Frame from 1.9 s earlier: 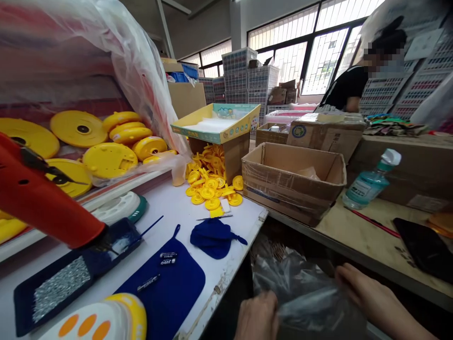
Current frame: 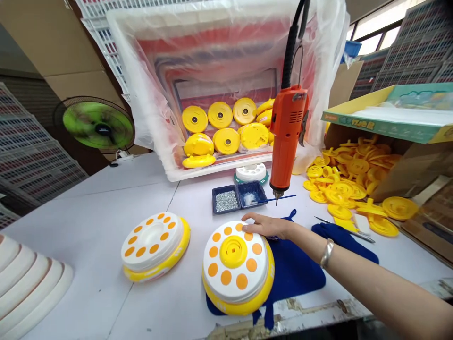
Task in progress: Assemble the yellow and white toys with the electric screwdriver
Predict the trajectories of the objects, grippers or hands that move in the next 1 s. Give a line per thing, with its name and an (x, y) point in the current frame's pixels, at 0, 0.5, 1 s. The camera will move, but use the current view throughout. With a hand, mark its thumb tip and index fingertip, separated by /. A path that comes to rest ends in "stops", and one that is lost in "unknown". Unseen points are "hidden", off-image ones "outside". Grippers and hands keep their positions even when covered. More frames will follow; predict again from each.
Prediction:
yellow and white round toy with orange dots and yellow center: (236, 263) (281, 274) outside
right hand: (242, 229)/(241, 223) (301, 233)/(282, 220) unknown

